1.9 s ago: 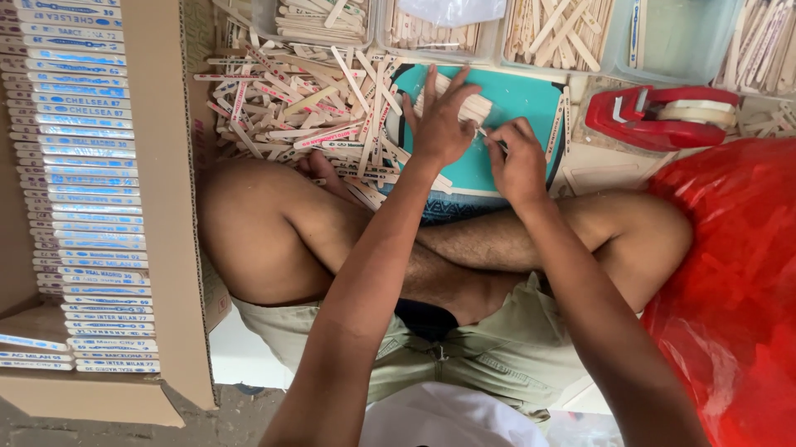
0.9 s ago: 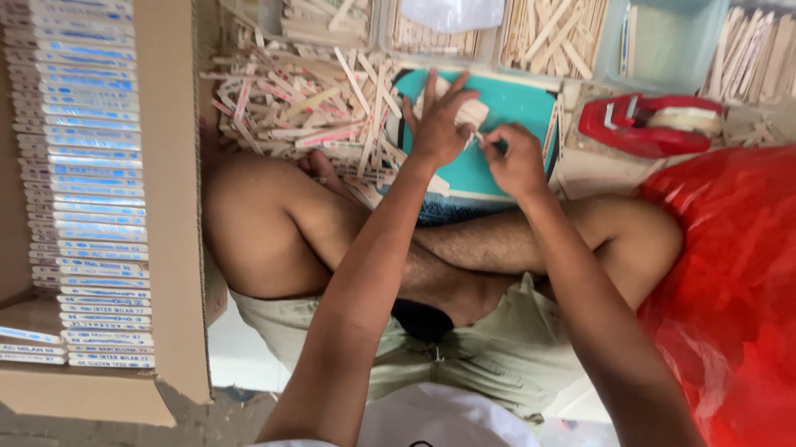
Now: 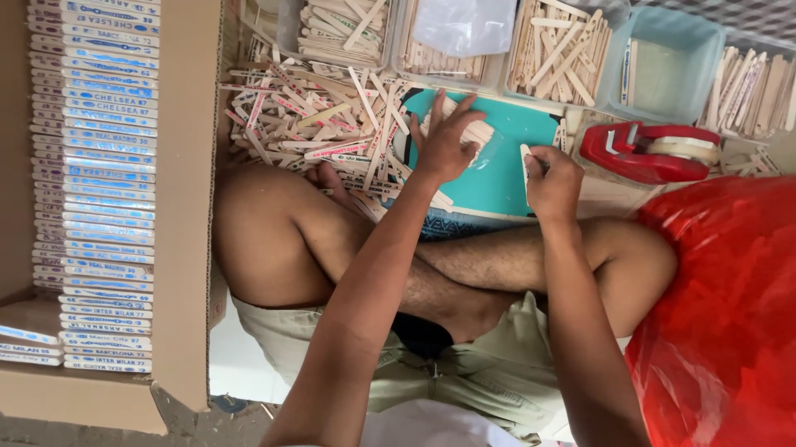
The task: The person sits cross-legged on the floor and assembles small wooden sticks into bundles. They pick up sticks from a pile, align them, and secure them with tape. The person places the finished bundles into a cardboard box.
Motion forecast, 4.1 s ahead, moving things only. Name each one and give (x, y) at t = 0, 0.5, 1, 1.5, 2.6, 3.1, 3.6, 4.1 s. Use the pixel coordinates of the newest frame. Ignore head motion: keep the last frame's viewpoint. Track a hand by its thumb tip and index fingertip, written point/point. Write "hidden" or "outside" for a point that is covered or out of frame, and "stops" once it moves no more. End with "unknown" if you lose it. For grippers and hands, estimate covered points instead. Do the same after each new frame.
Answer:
thin wooden stick: hidden (555, 139) (543, 160) (539, 172) (490, 154) stops
right hand: (528, 154)/(531, 149) (561, 138)/(574, 126) (557, 136)/(543, 128) (545, 153)/(539, 163) (491, 152)/(493, 150) (492, 147)/(492, 151) (491, 149)/(490, 151) (489, 148)/(485, 149)

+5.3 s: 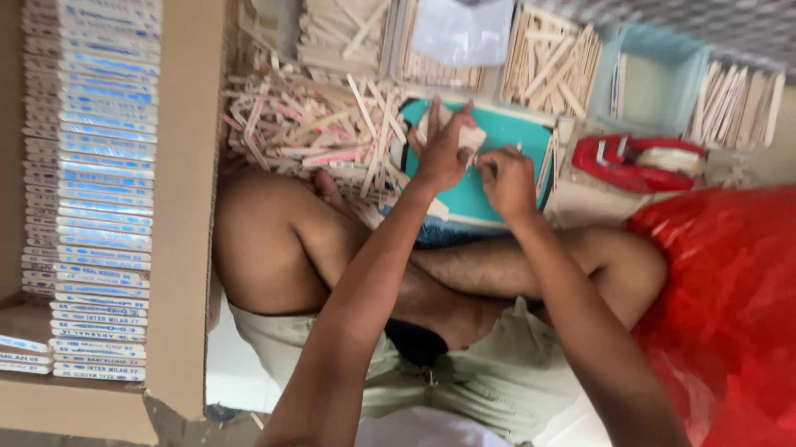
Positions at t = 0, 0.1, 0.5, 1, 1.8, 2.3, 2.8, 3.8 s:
thin wooden stick: (480, 163) (479, 161) (482, 171) (477, 181) (467, 180) hidden hidden hidden
left hand: (467, 150)/(471, 129) (468, 149)/(472, 132) (469, 153)/(444, 110) (464, 160)/(438, 115) (462, 158)/(446, 109) (456, 144)/(446, 107) (454, 149)/(442, 113) (457, 123)/(432, 121)
right hand: (481, 166)/(480, 164) (484, 163)/(482, 163) (493, 181)/(479, 167) (491, 197)/(492, 198) (463, 191)/(471, 176) (459, 193)/(458, 149) (453, 178)/(459, 160) (454, 183)/(459, 165)

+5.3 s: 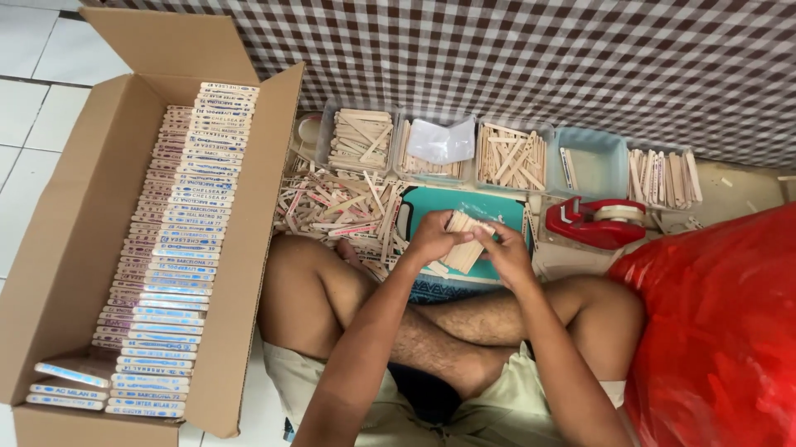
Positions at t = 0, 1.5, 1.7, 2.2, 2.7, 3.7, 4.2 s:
bundle of wooden sticks in clear wrapper: (465, 242) (470, 227) (471, 226) (472, 228) (473, 212) stops
left hand: (475, 236)/(469, 224) (455, 203)/(445, 204) (459, 204)/(455, 198) (461, 206)/(461, 194) (456, 197)/(461, 194) (455, 208)/(462, 198) (458, 205)/(467, 200)
right hand: (476, 227)/(477, 220) (487, 221)/(506, 214) (490, 220)/(507, 209) (491, 224)/(503, 207) (493, 208)/(493, 200) (494, 210)/(496, 194) (491, 207)/(485, 202)

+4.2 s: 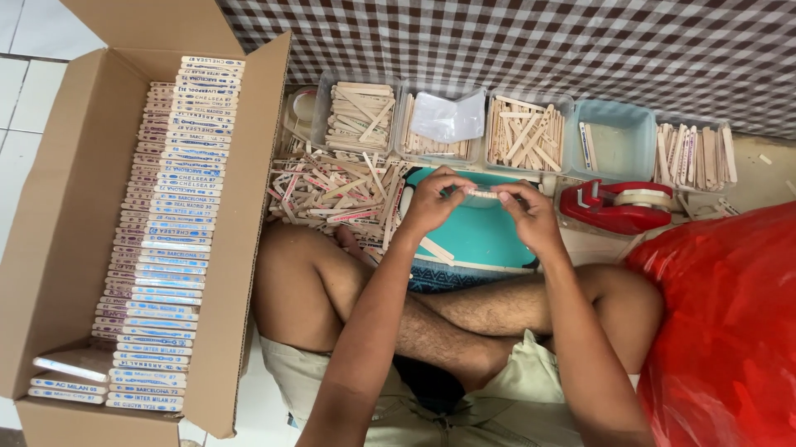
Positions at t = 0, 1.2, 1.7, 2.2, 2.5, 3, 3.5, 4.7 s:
left hand: (465, 190)/(474, 185) (473, 183)/(473, 182) (474, 187)/(476, 182) (480, 192)/(480, 189) (483, 195)/(485, 190) (474, 187)/(477, 181) (476, 184)/(477, 181) (483, 196)/(481, 189)
right hand: (501, 193)/(494, 187) (504, 191)/(488, 189) (506, 188)/(501, 181) (484, 199)/(481, 191) (488, 196)/(486, 191) (557, 196)/(560, 194) (609, 191)/(608, 192) (506, 194)/(507, 196)

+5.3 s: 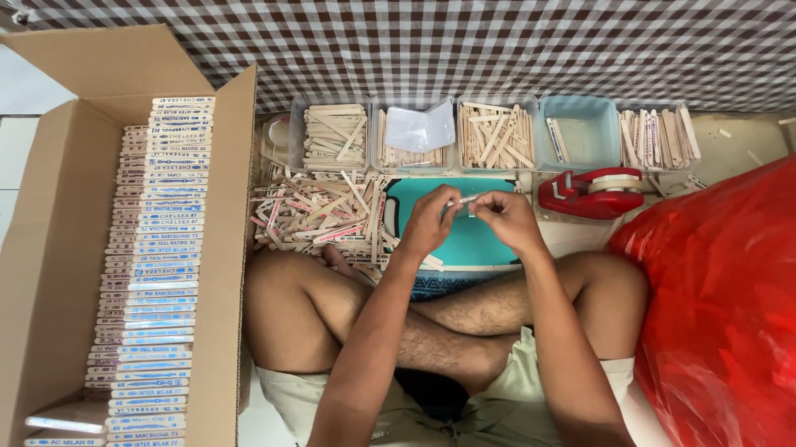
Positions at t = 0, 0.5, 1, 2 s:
left hand: (460, 204)/(458, 206) (459, 201)/(473, 194) (458, 202)/(466, 194) (460, 212)/(472, 200)

